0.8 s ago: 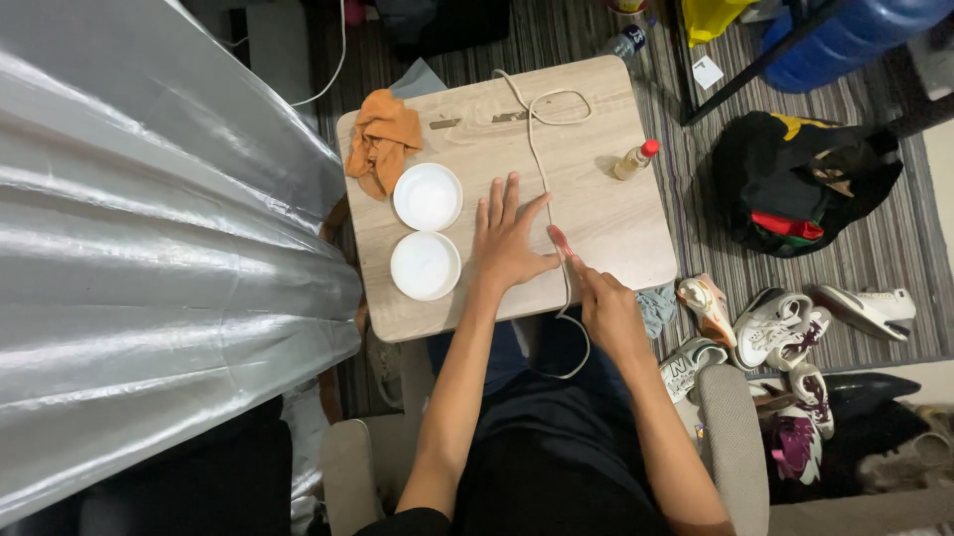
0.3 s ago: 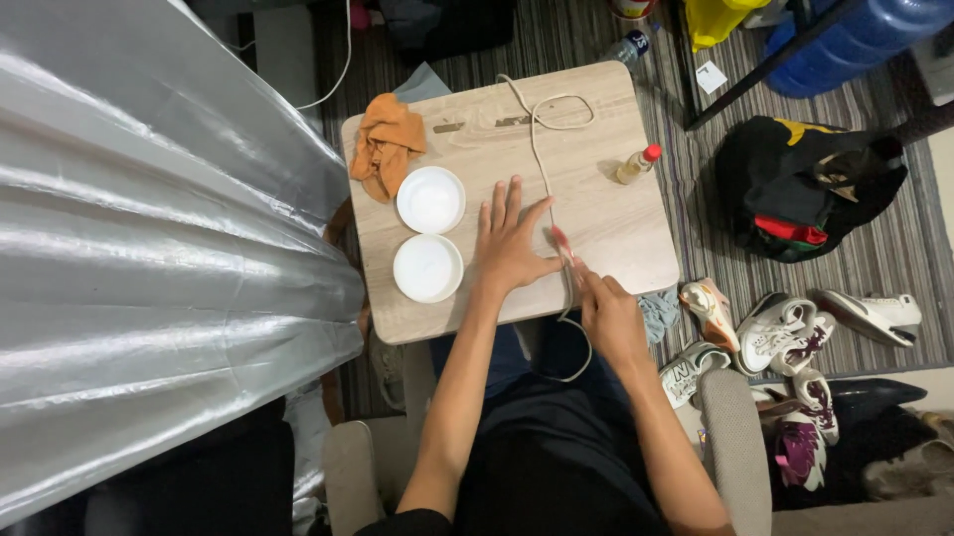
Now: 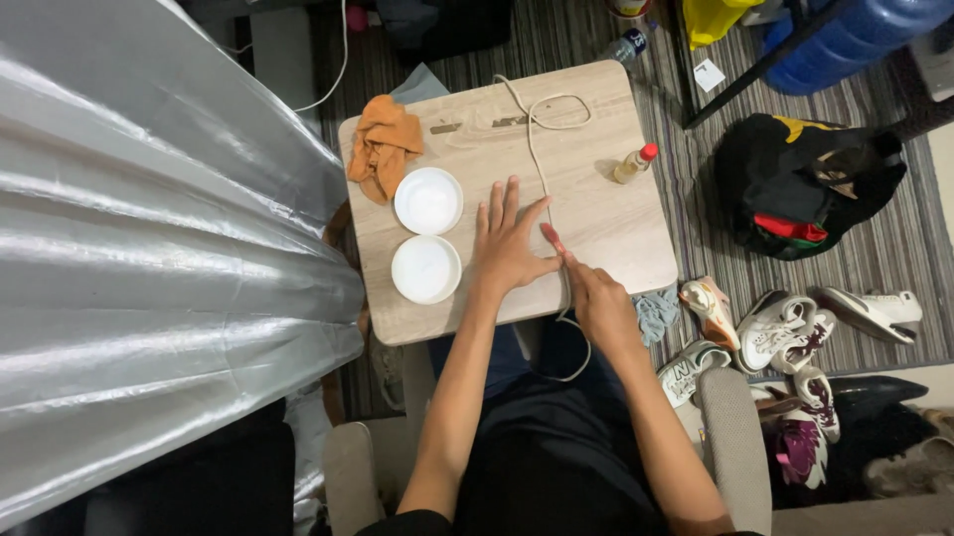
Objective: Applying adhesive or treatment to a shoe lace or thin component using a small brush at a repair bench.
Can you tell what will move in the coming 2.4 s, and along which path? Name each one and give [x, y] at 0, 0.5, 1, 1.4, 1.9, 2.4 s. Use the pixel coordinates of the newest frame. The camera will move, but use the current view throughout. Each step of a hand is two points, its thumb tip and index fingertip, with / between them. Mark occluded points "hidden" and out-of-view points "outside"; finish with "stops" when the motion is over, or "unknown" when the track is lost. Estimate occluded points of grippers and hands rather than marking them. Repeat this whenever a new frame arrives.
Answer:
right hand: [573, 276]/[564, 256] [582, 297]/[573, 277] [585, 290]/[576, 270] [585, 288]/[576, 268] [586, 288]/[578, 268] [588, 276]/[577, 258]

